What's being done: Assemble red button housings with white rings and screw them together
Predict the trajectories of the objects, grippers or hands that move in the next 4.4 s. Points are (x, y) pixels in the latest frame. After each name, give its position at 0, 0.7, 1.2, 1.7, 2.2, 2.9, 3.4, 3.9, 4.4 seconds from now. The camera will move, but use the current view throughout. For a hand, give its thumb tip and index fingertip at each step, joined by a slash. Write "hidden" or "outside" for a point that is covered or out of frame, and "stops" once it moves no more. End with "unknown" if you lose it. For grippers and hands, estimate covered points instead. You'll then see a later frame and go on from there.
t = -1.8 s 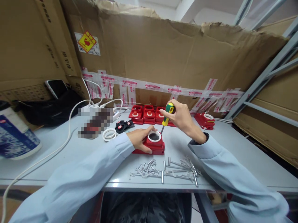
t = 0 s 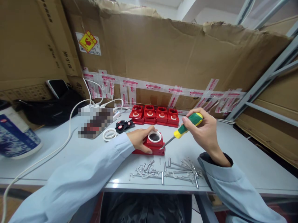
green and yellow screwdriver: (183, 129) (179, 129) (171, 130) (167, 126) (169, 127) (168, 128) (169, 127) (170, 126) (169, 129)
right hand: (182, 118)/(187, 119) (178, 119)/(182, 119) (167, 124)/(170, 119) (163, 119)/(163, 113) (167, 121)/(164, 112) (162, 124)/(163, 112) (165, 127)/(165, 114) (168, 131)/(165, 113) (166, 133)/(162, 111)

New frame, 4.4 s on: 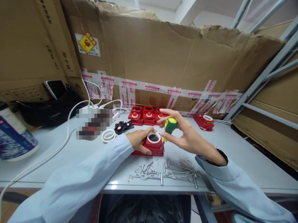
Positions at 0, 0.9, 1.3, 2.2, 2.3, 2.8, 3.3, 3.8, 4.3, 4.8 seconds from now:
right hand: (165, 133)/(161, 112) (172, 133)/(164, 118) (159, 125)/(165, 120) (169, 132)/(165, 120) (164, 131)/(166, 121) (170, 132)/(165, 120) (166, 133)/(163, 120) (160, 122)/(161, 118) (167, 132)/(163, 117) (164, 129)/(167, 117)

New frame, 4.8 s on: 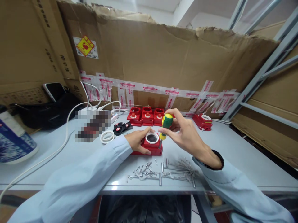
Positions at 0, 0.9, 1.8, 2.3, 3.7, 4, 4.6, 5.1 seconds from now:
green and yellow screwdriver: (165, 126) (166, 132) (170, 130) (173, 126) (170, 127) (171, 127) (170, 127) (168, 128)
red button housing with white ring: (149, 145) (148, 138) (147, 140) (149, 140) stops
small silver screw: hidden hidden (155, 155) (155, 148) stops
left hand: (150, 153)/(154, 134) (149, 152)/(153, 125) (147, 152)/(152, 122) (153, 153)/(154, 124) stops
right hand: (161, 130)/(164, 117) (163, 131)/(166, 120) (169, 126)/(172, 115) (173, 122)/(178, 111) (169, 124)/(174, 113) (170, 125)/(173, 113) (168, 126)/(173, 114) (163, 126)/(169, 114)

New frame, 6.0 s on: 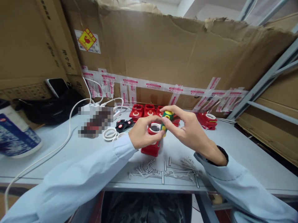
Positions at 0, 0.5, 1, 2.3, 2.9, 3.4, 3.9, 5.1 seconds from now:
green and yellow screwdriver: (166, 122) (167, 122) (167, 125) (168, 128) (167, 126) (167, 125) (166, 123) (172, 122)
left hand: (165, 132)/(165, 127) (171, 133)/(166, 119) (169, 134)/(165, 127) (169, 140)/(166, 129) (167, 137)/(161, 133) (154, 152)/(161, 124) (155, 151)/(160, 124) (154, 150)/(157, 122)
right hand: (164, 119)/(160, 114) (162, 122)/(164, 114) (163, 123)/(163, 116) (162, 125)/(167, 123) (161, 127)/(165, 118) (161, 122)/(165, 119) (161, 122)/(162, 117) (167, 117)/(173, 113)

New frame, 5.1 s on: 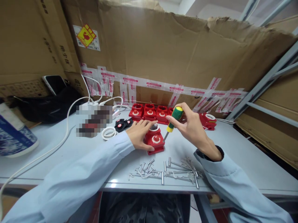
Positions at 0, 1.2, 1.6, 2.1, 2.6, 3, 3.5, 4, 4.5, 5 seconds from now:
green and yellow screwdriver: (173, 122) (167, 139) (174, 133) (172, 126) (170, 126) (157, 126) (158, 124) (158, 123) (160, 125) (161, 125)
small silver screw: hidden (153, 162) (155, 156) (152, 144) (152, 145) (153, 145) (152, 147) (152, 147) hidden hidden
left hand: (154, 150)/(157, 122) (153, 150)/(153, 122) (152, 150)/(153, 122) (152, 149)/(153, 122) (153, 150)/(153, 122) (156, 146)/(156, 123) (157, 132)/(155, 128) (157, 130)/(157, 127) (162, 135)/(161, 132) (160, 135)/(161, 132)
right hand: (168, 118)/(174, 113) (164, 134)/(167, 128) (172, 127)/(177, 119) (172, 119)/(177, 113) (168, 122)/(174, 115) (154, 122)/(155, 114) (156, 121)/(152, 110) (158, 119)/(155, 111) (157, 122)/(150, 114) (156, 121)/(154, 118)

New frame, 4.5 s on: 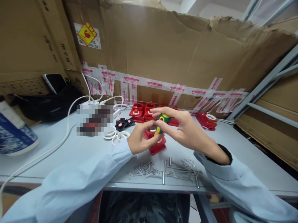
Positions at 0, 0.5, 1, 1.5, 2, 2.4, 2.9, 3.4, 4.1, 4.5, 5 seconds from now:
green and yellow screwdriver: (161, 125) (161, 124) (160, 123) (159, 124) (159, 124) (160, 124) (160, 124) (159, 125) (160, 124) (169, 118) (172, 117)
left hand: (162, 135)/(162, 132) (161, 135)/(161, 131) (161, 135)/(159, 127) (162, 136)/(156, 128) (162, 135)/(155, 127) (163, 138)/(155, 130) (162, 137)/(156, 132) (159, 150)/(160, 128) (159, 149)/(157, 122) (152, 142)/(155, 124) (153, 139)/(153, 124)
right hand: (158, 122)/(151, 114) (157, 120)/(155, 118) (158, 120)/(154, 112) (154, 122)/(156, 116) (153, 123)/(158, 115) (154, 123)/(161, 119) (155, 122)/(159, 117) (159, 124)/(156, 116) (152, 116)/(165, 114) (165, 110)/(172, 110) (169, 107)/(176, 110)

